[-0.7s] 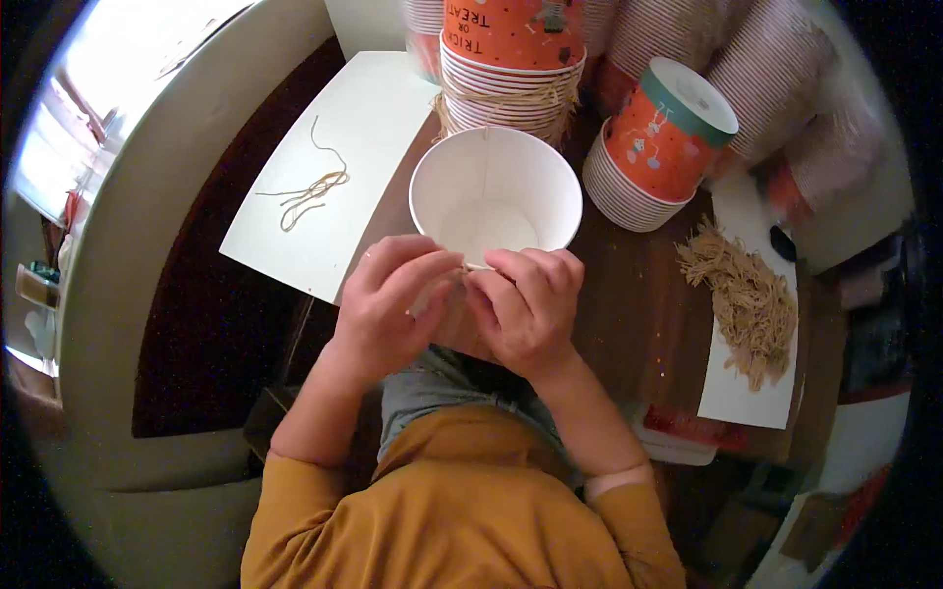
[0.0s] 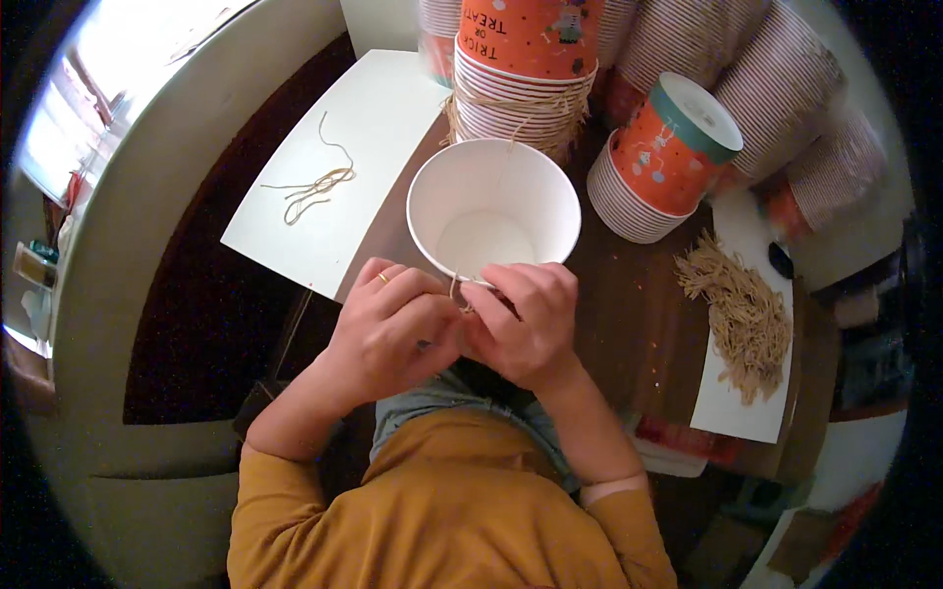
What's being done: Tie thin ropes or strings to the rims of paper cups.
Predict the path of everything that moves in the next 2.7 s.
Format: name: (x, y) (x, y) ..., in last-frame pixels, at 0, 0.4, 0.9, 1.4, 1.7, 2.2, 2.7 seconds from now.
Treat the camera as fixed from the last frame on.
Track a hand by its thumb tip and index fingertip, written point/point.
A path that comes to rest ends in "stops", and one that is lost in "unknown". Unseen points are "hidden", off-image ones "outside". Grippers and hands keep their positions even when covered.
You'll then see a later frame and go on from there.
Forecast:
orange Halloween paper cup with white inside: (494, 215) (505, 211) (504, 219) (508, 242) (493, 240) (446, 209) outside
thin tan string: (455, 293) (472, 298) (485, 294) (474, 338) (470, 330) (448, 328) hidden
left hand: (446, 320)/(447, 315) (400, 342)/(409, 324) (448, 318)/(470, 300) (443, 338)/(450, 335) (419, 344)/(421, 343) (310, 240)/(331, 211) unknown
right hand: (473, 309)/(475, 292) (487, 305)/(483, 290) (491, 320)/(490, 304) (489, 333)/(492, 310) (499, 328)/(509, 288) (528, 151)/(518, 124) unknown

